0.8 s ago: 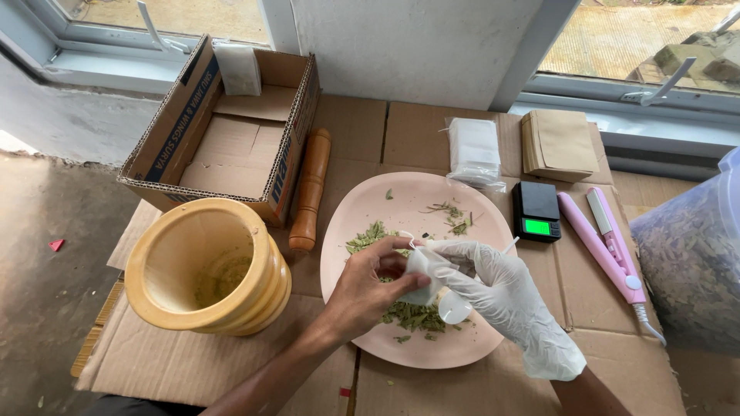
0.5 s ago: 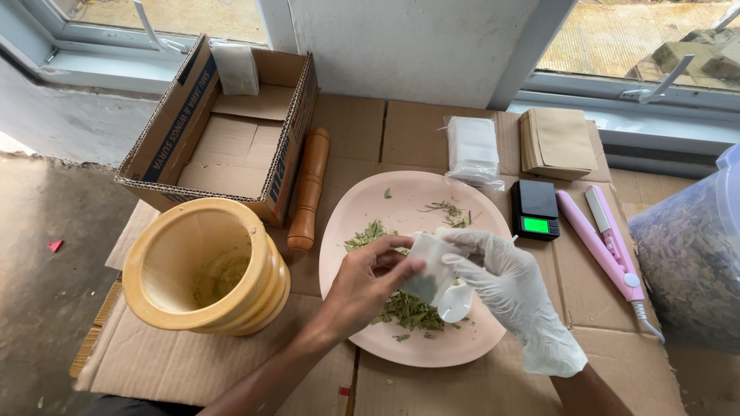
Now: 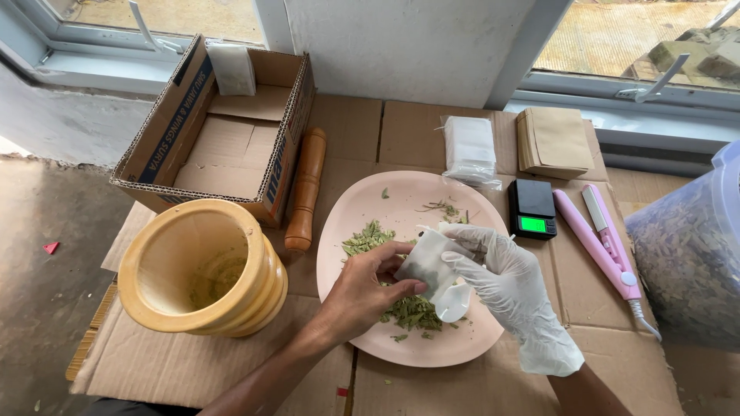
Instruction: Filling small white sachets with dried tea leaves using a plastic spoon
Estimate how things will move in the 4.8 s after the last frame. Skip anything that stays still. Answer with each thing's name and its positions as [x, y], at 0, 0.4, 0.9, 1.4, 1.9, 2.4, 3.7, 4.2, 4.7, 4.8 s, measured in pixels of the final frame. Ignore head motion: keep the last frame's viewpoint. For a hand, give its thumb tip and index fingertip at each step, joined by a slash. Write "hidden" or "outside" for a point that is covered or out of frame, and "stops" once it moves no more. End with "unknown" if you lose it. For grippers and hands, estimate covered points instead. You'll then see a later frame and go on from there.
small white sachet filled with tea leaves: [430, 263] [431, 257] [431, 253] [430, 254] [429, 255] [430, 263] [431, 259] [420, 284] [428, 275] [431, 280]
left hand: [422, 291]/[420, 255] [419, 283]/[418, 253] [420, 277]/[420, 249] [419, 277]/[421, 253] [418, 272]/[419, 263] [423, 276]/[417, 266] [422, 270]/[423, 261] [419, 261]/[419, 253] [429, 284]/[424, 246] [432, 296]/[424, 241]
right hand: [444, 257]/[450, 230] [442, 258]/[452, 231] [443, 262]/[453, 234] [442, 263]/[453, 237] [444, 262]/[452, 236] [438, 267]/[445, 238] [433, 274]/[425, 266] [433, 274]/[423, 269] [447, 260]/[446, 250] [437, 263]/[441, 232]

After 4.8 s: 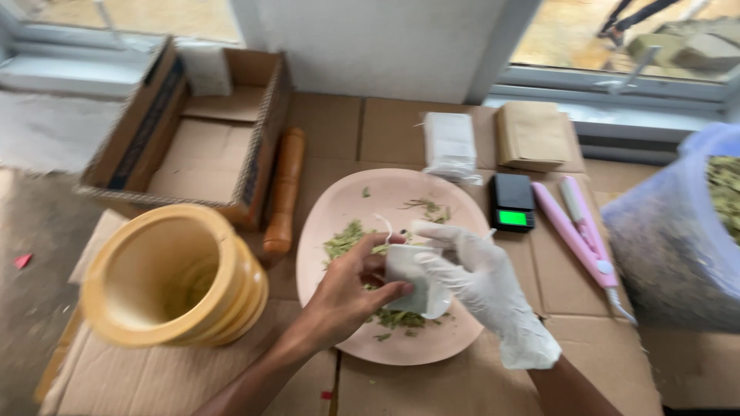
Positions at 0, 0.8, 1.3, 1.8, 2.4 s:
small white sachet filled with tea leaves: [410, 277] [523, 196] [531, 185] stops
left hand: [410, 293]/[402, 239] [497, 194]/[493, 166] [511, 183]/[522, 159] [494, 198]/[506, 175] [497, 202]/[508, 176]
right hand: [416, 260]/[419, 230] [545, 195]/[548, 175] [540, 194]/[544, 178] stops

